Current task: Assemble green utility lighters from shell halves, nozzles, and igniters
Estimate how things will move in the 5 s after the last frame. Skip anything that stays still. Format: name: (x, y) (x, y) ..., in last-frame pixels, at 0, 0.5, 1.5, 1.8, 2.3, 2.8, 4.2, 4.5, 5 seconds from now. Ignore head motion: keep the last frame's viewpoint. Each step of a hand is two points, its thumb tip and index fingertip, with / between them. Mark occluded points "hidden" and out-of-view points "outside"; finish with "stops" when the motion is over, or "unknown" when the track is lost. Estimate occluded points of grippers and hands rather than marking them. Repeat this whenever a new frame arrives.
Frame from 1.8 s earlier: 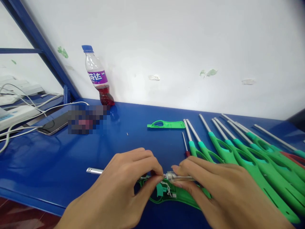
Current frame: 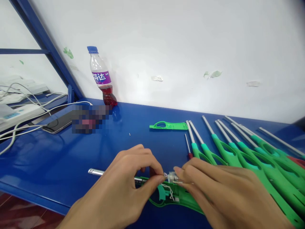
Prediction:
green lighter body with metal nozzle: (167, 195) (167, 195) (167, 195) (167, 195) (167, 195) (166, 195) (159, 184) stops
clear plastic fuel tank: (178, 178) (177, 178) (178, 178) (178, 180) (177, 181) (187, 183) (170, 181) stops
left hand: (159, 172)/(159, 186) (159, 174)/(161, 183) (159, 174)/(160, 181) (158, 175)/(160, 183) (159, 174)/(161, 183) (159, 175)/(167, 185) (145, 185)/(154, 191) (145, 186)/(154, 192) (141, 192)/(162, 186)
right hand: (193, 177)/(189, 191) (184, 177)/(190, 190) (188, 177)/(188, 189) (189, 182)/(192, 187) (188, 177)/(190, 195) (185, 180)/(187, 182) (183, 181)/(171, 186) (183, 179)/(175, 189) (181, 179)/(175, 191)

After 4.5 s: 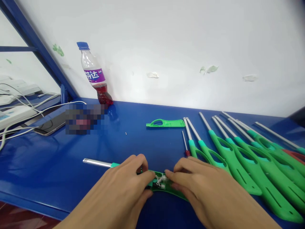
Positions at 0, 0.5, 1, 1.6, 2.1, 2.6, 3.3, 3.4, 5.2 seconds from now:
green lighter body with metal nozzle: (156, 183) (157, 183) (158, 184) (158, 184) (158, 186) (151, 185) (136, 177) (136, 177) (148, 185)
green shell cover half: (166, 124) (166, 124) (166, 124) (166, 124) (166, 124) (166, 124) (152, 131) (151, 151) (157, 181)
clear plastic fuel tank: (167, 179) (167, 179) (166, 179) (166, 180) (171, 180) (174, 180) (174, 180) (174, 180) hidden
left hand: (142, 185)/(151, 190) (138, 192)/(160, 184) (139, 193)/(166, 187) (144, 192)/(167, 190) (141, 192)/(168, 184) (136, 171)/(151, 175) (109, 136)/(120, 113) (113, 143)/(126, 125) (131, 167)/(134, 175)
right hand: (180, 177)/(173, 187) (178, 177)/(172, 189) (178, 178)/(172, 190) (175, 178)/(173, 191) (173, 180)/(169, 186) (182, 144)/(168, 134) (162, 126)/(149, 122) (168, 142)/(150, 133) (169, 172)/(169, 185)

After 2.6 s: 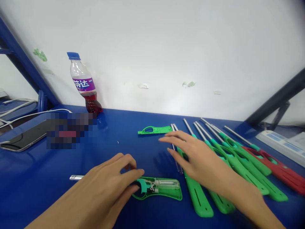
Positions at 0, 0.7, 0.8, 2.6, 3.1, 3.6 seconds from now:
green lighter body with metal nozzle: (148, 188) (135, 184) (135, 184) (143, 192) (144, 193) (144, 180)
green shell cover half: (157, 130) (145, 140) (146, 158) (151, 187) (151, 187) (152, 178)
left hand: (131, 180)/(145, 181) (106, 148)/(118, 126) (110, 154)/(123, 136) (125, 177)/(128, 184) (119, 180)/(128, 186) (117, 164)/(132, 170)
right hand: (171, 150)/(159, 141) (155, 135)/(143, 131) (161, 149)/(145, 142) (162, 176)/(162, 189) (161, 175)/(162, 191) (150, 185)/(150, 165)

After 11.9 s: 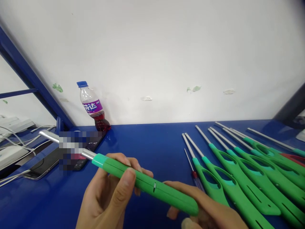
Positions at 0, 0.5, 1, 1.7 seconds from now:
red-handled screwdriver: (194, 174) (194, 174) (194, 174) (182, 178)

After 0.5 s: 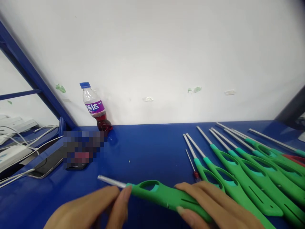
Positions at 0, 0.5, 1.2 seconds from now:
red-handled screwdriver: (196, 174) (196, 174) (183, 179)

